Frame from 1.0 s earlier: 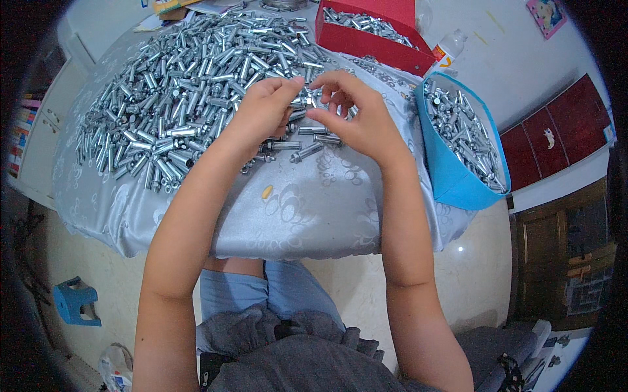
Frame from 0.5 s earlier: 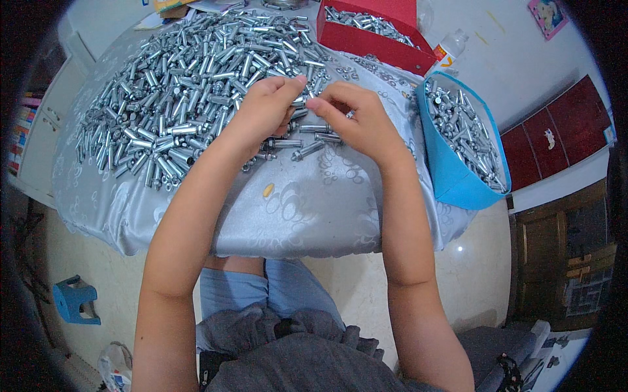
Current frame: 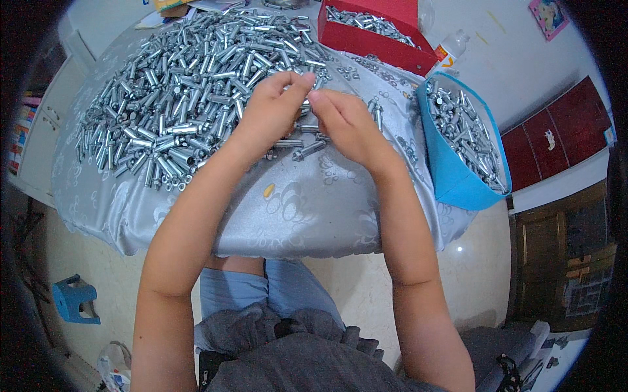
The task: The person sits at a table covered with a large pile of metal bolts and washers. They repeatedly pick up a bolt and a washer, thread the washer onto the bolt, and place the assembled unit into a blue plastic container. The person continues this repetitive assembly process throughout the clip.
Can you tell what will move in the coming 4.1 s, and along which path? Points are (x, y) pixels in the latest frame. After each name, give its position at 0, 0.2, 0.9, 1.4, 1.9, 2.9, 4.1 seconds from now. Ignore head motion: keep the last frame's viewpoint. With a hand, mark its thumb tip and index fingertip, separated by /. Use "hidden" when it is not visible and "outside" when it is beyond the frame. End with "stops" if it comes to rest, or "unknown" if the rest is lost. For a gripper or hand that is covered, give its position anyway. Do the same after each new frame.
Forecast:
silver metal bolt with nut: (308, 98) (313, 95) (326, 230) hidden hidden hidden hidden
left hand: (312, 76)/(310, 94) (312, 73)/(310, 83) (329, 234)/(329, 231) (252, 44)/(294, 61) (295, 78)/(287, 78) (157, 83)/(157, 80) (160, 90)/(157, 87)
right hand: (313, 98)/(316, 116) (320, 85)/(321, 120) (402, 61)/(399, 80) (367, 81)/(367, 81) (354, 103)/(357, 101) (350, 105)/(353, 103) (349, 106)/(354, 105)

